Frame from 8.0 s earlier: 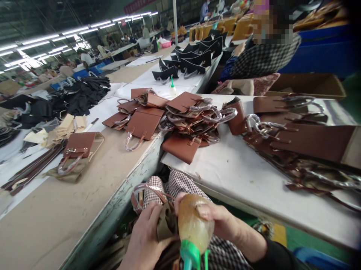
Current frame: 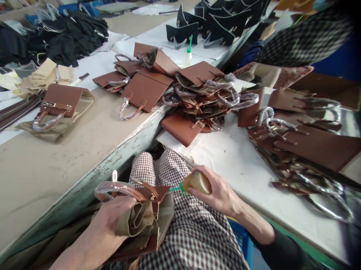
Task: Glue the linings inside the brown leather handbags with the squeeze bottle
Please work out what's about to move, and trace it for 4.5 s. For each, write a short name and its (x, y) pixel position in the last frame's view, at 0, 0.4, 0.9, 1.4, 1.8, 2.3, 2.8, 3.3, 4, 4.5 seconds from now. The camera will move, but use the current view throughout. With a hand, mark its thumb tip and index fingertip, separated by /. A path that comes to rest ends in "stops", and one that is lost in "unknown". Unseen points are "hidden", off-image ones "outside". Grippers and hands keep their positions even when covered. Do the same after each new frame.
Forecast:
brown leather handbag with olive lining: (144, 221) (143, 228) (143, 233) (143, 235) (142, 237) (142, 238) (143, 237) (144, 237) (143, 234) (144, 231)
amber glue squeeze bottle with green nozzle: (196, 183) (198, 187) (200, 191) (204, 191) (201, 198) (203, 206) (202, 201) (206, 218) (208, 207) (213, 230)
left hand: (145, 219)/(145, 224) (143, 226)/(141, 233) (144, 232)/(143, 241) (143, 233)/(139, 247) (142, 239)/(139, 250) (143, 239)/(141, 250) (144, 237)/(140, 248) (145, 237)/(141, 248) (145, 237)/(144, 244) (144, 229)/(143, 237)
right hand: (191, 188)/(192, 173) (192, 190)/(194, 178) (194, 196)/(196, 182) (199, 194)/(200, 183) (195, 200)/(196, 190) (199, 203)/(199, 199) (196, 198)/(198, 194) (201, 214)/(199, 211) (201, 206)/(200, 197) (212, 230)/(202, 214)

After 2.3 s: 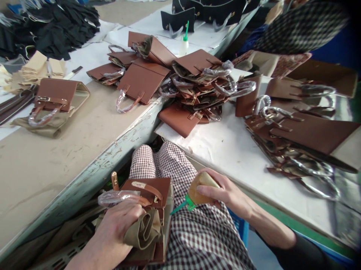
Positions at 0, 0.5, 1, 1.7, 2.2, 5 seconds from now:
amber glue squeeze bottle with green nozzle: (202, 190) (201, 185) (204, 199) (206, 190) (210, 207) (213, 176)
left hand: (146, 221)/(144, 231) (146, 219)/(144, 228) (148, 219)/(145, 229) (147, 219)/(147, 225) (146, 212)/(145, 219) unknown
right hand: (198, 186)/(198, 184) (195, 183)/(197, 180) (199, 195)/(198, 193) (199, 189)/(199, 182) (210, 207)/(201, 195) (219, 167)/(200, 168)

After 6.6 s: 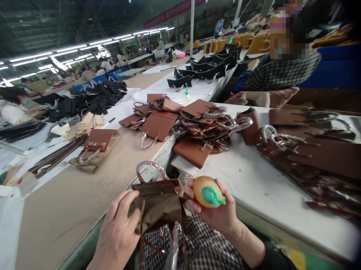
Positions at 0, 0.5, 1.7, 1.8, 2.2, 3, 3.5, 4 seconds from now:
brown leather handbag with olive lining: (159, 211) (167, 219) (167, 207) (167, 206) (169, 208) (171, 211) (170, 216) (172, 208)
amber glue squeeze bottle with green nozzle: (206, 192) (217, 199) (214, 197) (214, 197) (215, 198) (215, 199) (222, 201) (214, 188)
left hand: (137, 214)/(142, 215) (162, 238)/(180, 241) (174, 223)/(186, 212) (175, 221)/(185, 209) (181, 229)/(188, 221) (181, 228)/(183, 235) (173, 241)/(181, 238) (178, 213)/(172, 193)
right hand: (215, 180)/(193, 185) (215, 194)/(208, 195) (216, 192)/(202, 193) (216, 192)/(201, 193) (218, 193)/(202, 194) (215, 195)/(203, 196) (216, 197)/(212, 200) (219, 177)/(204, 181)

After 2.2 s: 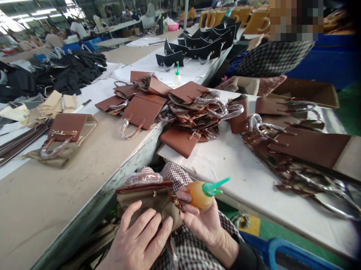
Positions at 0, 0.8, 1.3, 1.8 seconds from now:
brown leather handbag with olive lining: (149, 210) (151, 213) (150, 220) (152, 211)
amber glue squeeze bottle with green nozzle: (200, 195) (201, 196) (208, 198) (201, 186)
left hand: (162, 236)/(170, 223) (161, 237)/(164, 239) (150, 256)/(161, 246) (160, 213)/(154, 191)
right hand: (204, 190)/(187, 190) (201, 191)/(188, 192) (202, 193)/(198, 196) (207, 173)/(191, 178)

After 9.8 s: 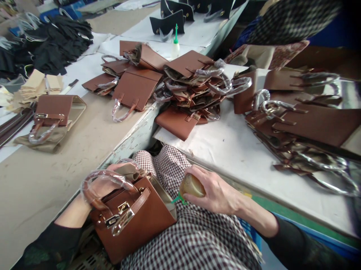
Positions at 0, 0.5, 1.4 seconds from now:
brown leather handbag with olive lining: (130, 215) (122, 216) (134, 221)
amber glue squeeze bottle with green nozzle: (192, 188) (197, 170) (186, 173)
right hand: (186, 194)/(185, 182) (191, 169)/(194, 168) (180, 176)/(182, 166)

